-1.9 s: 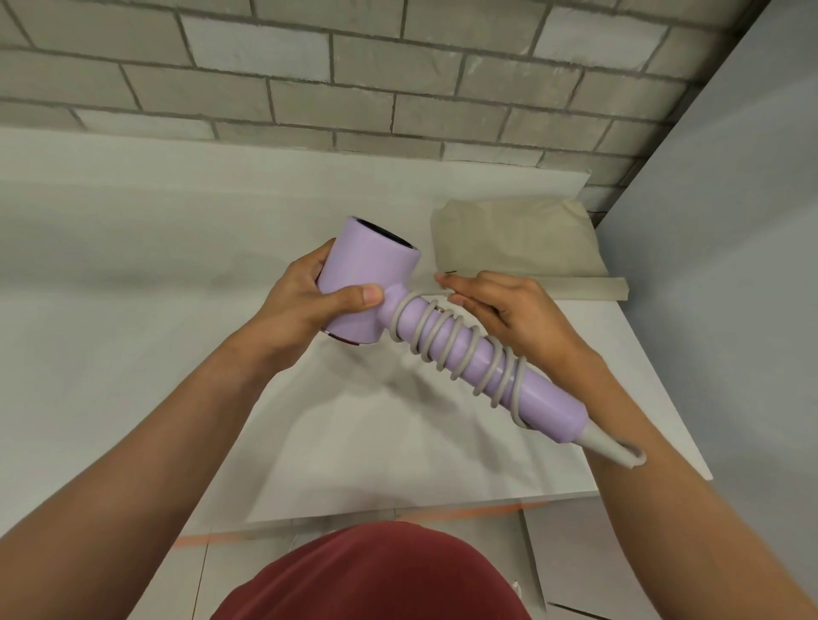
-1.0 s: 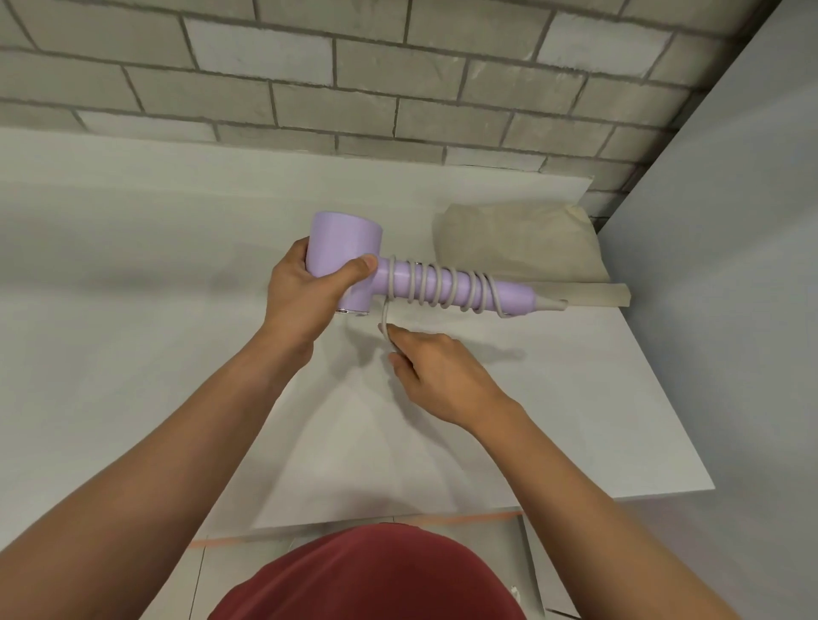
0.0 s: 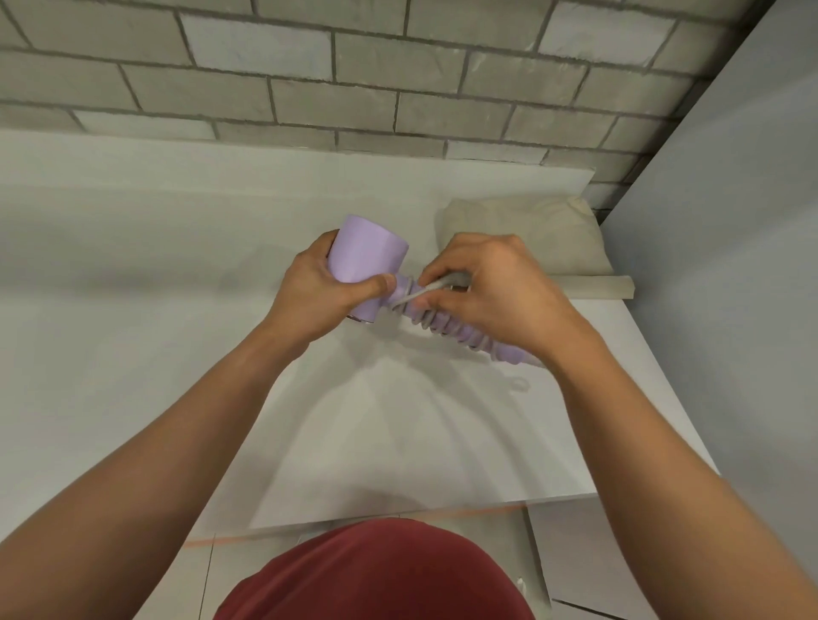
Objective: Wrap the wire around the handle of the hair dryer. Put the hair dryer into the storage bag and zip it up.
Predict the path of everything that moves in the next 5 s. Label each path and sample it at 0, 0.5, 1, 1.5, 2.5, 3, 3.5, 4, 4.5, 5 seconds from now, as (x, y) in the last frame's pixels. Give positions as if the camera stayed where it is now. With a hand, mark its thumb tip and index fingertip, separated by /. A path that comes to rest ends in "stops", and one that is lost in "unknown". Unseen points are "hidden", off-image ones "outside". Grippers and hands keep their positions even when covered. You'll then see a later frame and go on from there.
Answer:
purple hair dryer with grey cord: (406, 297) (424, 314) (431, 318) (426, 313) (419, 323) (386, 332) (383, 330) (383, 321) (381, 321) (404, 307)
left hand: (389, 277)/(361, 243) (407, 291)/(388, 254) (413, 291)/(397, 256) (420, 295)/(405, 245) (397, 319)/(406, 311) (372, 324)/(370, 320) (368, 325)/(359, 322) (369, 317)/(358, 315) (362, 336)/(343, 322) (465, 275)/(470, 268)
right hand: (418, 300)/(422, 288) (432, 284)/(442, 253) (432, 280)/(447, 275) (414, 344)/(433, 295) (410, 311)/(411, 307) (392, 319)/(379, 324) (377, 328)/(376, 325) (381, 316)/(389, 325) (398, 338)/(413, 322) (565, 290)/(556, 288)

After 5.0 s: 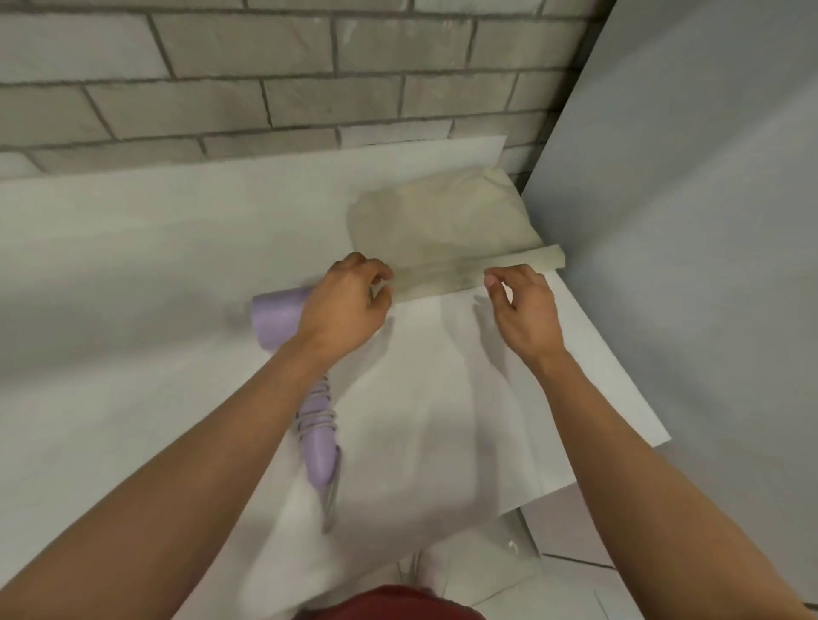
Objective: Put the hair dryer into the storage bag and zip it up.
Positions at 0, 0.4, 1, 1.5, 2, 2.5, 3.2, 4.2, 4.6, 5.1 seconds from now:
beige zippered storage bag: (447, 233) (449, 234) (465, 254) (468, 337) (480, 358) (470, 351) (464, 348) (466, 340) (467, 350) (464, 366)
left hand: (382, 288)/(387, 277) (382, 298)/(374, 279) (381, 265)/(374, 258) (359, 385)/(371, 374) (379, 382)/(395, 371) (362, 387)/(376, 376) (362, 350)/(368, 352) (327, 332)/(329, 331) (344, 348)/(347, 339) (361, 343)/(368, 351)
right hand: (494, 281)/(485, 278) (540, 276)/(524, 253) (563, 311)/(555, 298) (575, 433)/(566, 421) (397, 395)/(400, 408) (395, 388)/(396, 396) (472, 387)/(472, 398) (613, 406)/(612, 417) (614, 448)/(607, 447) (436, 433)/(447, 402)

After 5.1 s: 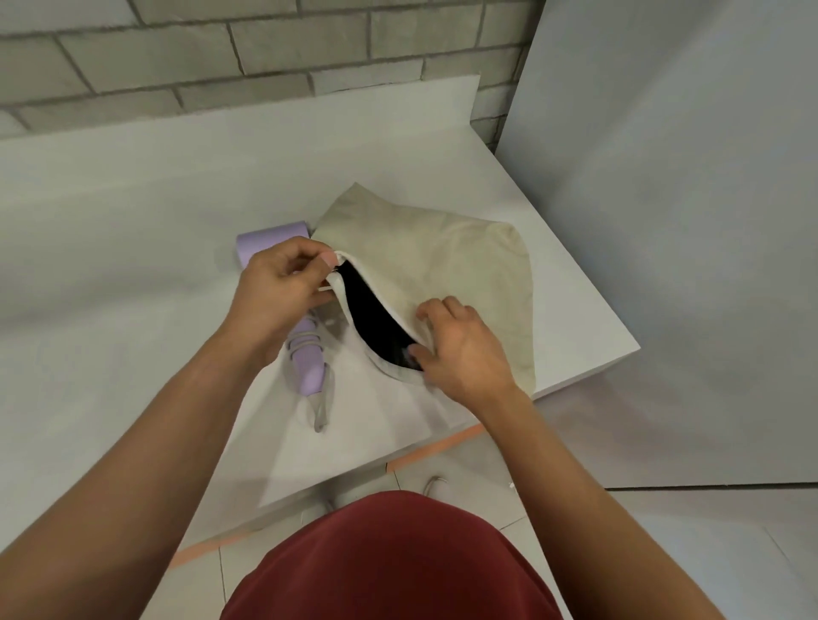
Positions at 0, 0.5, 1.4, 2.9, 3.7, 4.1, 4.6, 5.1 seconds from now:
purple hair dryer with grey cord: (302, 326) (302, 326) (302, 326) (302, 326) (292, 328) (365, 314) (426, 266) (409, 278)
beige zippered storage bag: (432, 279) (420, 280) (436, 255) (412, 246) (394, 243) (405, 237) (383, 242) (389, 261)
left hand: (331, 256)/(338, 263) (361, 248)/(332, 223) (360, 246)/(377, 236) (334, 238)/(337, 185) (302, 230)/(322, 178) (302, 251)/(316, 188) (301, 299)/(321, 234) (320, 334)/(326, 261)
right hand: (412, 345)/(421, 319) (480, 277)/(505, 253) (536, 208)/(523, 194) (302, 337)/(320, 311) (302, 354)/(336, 353) (380, 351)/(385, 344) (414, 258)/(420, 277) (415, 254)/(426, 268)

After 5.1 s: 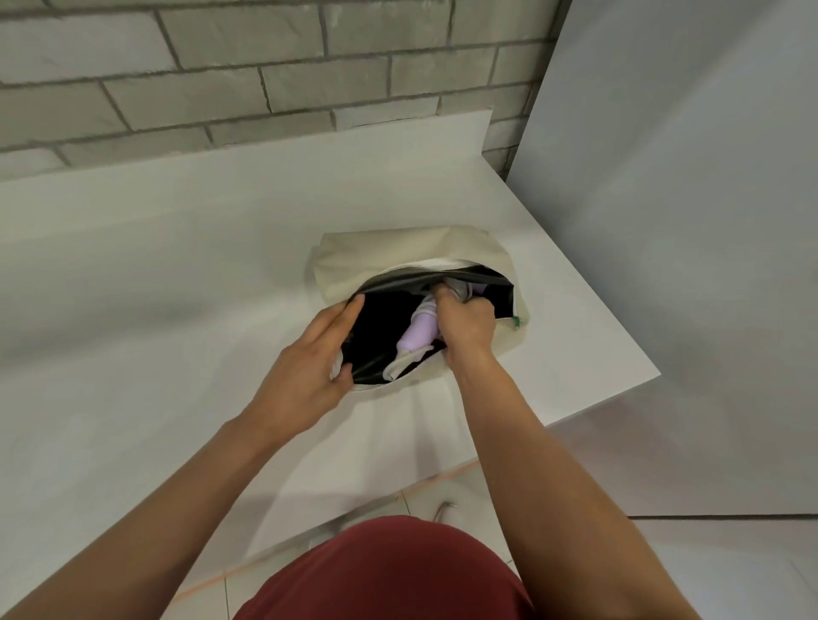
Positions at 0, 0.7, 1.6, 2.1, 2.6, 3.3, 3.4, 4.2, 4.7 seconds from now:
purple hair dryer with grey cord: (432, 307) (423, 304) (401, 272) (393, 260) (393, 263) hidden hidden hidden hidden
beige zippered storage bag: (415, 291) (414, 286) (391, 268) (387, 266) (391, 267) (404, 264) (409, 272) (413, 300) (418, 298)
left hand: (346, 363)/(354, 292) (349, 350)/(362, 283) (326, 347)/(331, 275) (320, 329)/(324, 273) (315, 316)/(323, 262) (272, 295)/(275, 272) (273, 289)/(278, 275) (284, 329)/(269, 314) (267, 304)/(270, 290)
right hand: (437, 283)/(446, 295) (406, 359)/(397, 334) (372, 326)/(361, 299) (354, 315)/(350, 286) (486, 303)/(496, 262) (544, 296)/(541, 281) (553, 302)/(555, 290) (543, 314)/(530, 294) (562, 322)/(553, 301)

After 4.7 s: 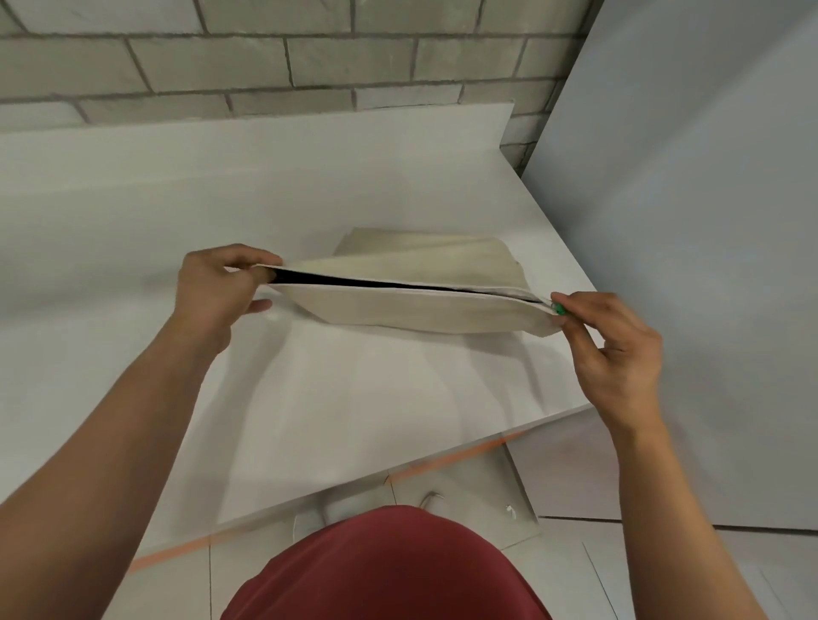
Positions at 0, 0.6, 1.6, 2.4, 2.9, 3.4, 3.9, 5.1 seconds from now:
beige zippered storage bag: (424, 281) (415, 289) (435, 280) (423, 286) (410, 291) (432, 314) (441, 314) (430, 199)
left hand: (275, 274)/(279, 260) (542, 318)/(539, 301) (463, 302)/(452, 282) (389, 305)/(371, 295) (271, 305)/(260, 285) (276, 305)/(279, 306) (373, 318)/(336, 282) (389, 219)/(384, 192)
right hand: (565, 317)/(558, 295) (531, 320)/(531, 310) (480, 330)/(498, 275) (405, 305)/(402, 296) (440, 303)/(436, 299) (535, 372)/(527, 374) (532, 325)/(547, 311) (478, 218)/(487, 183)

